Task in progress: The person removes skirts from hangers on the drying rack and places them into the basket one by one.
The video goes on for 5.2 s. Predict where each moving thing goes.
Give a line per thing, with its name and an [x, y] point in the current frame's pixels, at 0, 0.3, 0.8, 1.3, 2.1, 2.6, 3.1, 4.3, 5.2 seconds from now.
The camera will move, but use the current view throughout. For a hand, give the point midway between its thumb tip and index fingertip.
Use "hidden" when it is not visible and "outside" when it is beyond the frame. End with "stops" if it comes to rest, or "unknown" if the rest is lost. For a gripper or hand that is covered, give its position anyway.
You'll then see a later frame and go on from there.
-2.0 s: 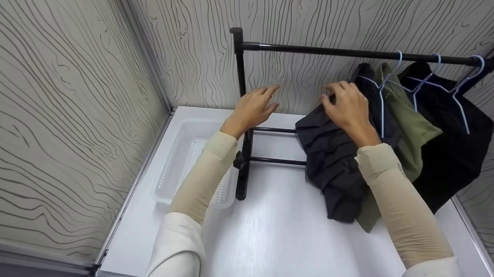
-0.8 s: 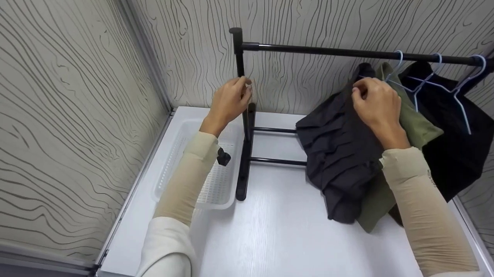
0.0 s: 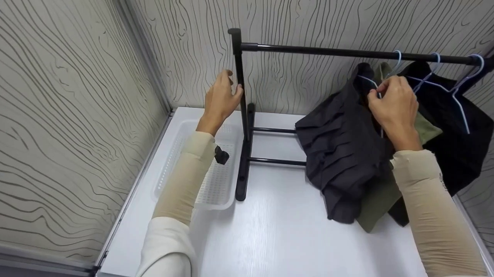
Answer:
light blue wire hanger: [379, 89] [380, 89] [380, 89] [379, 88] [379, 87] [379, 87] [375, 86] [370, 82] [363, 81]
right hand: [383, 97] [386, 96] [384, 99] [387, 98] [387, 99] [386, 98] [384, 96] [381, 93] [373, 90]

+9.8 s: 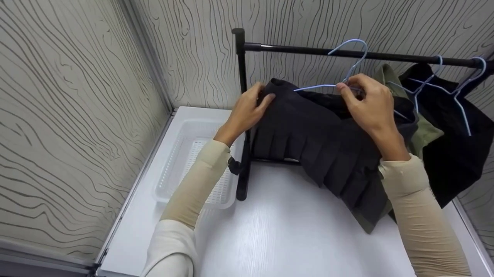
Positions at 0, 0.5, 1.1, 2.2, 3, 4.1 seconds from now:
dark gray pleated skirt: [328, 142] [327, 139] [323, 139] [316, 135] [311, 136] [308, 138]
left hand: [278, 101] [279, 98] [277, 97] [268, 91] [265, 93] [261, 96]

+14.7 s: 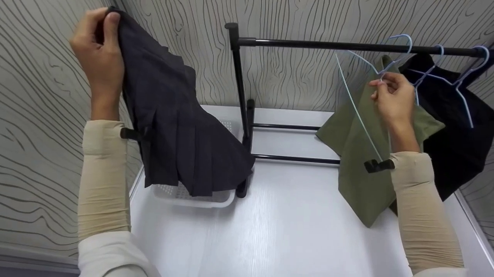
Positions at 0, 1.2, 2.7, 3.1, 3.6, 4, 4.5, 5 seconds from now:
dark gray pleated skirt: [179, 123] [190, 131] [200, 152] [203, 155] [210, 156] [214, 156] [213, 160] [214, 160]
light blue wire hanger: [374, 80] [370, 83] [368, 86] stops
left hand: [125, 22] [158, 53] [197, 106] [204, 115] [211, 129] [217, 141] [226, 155] [226, 162]
right hand: [386, 85] [382, 88] [377, 92] [377, 93] [379, 95] [384, 97] [390, 98] [399, 97]

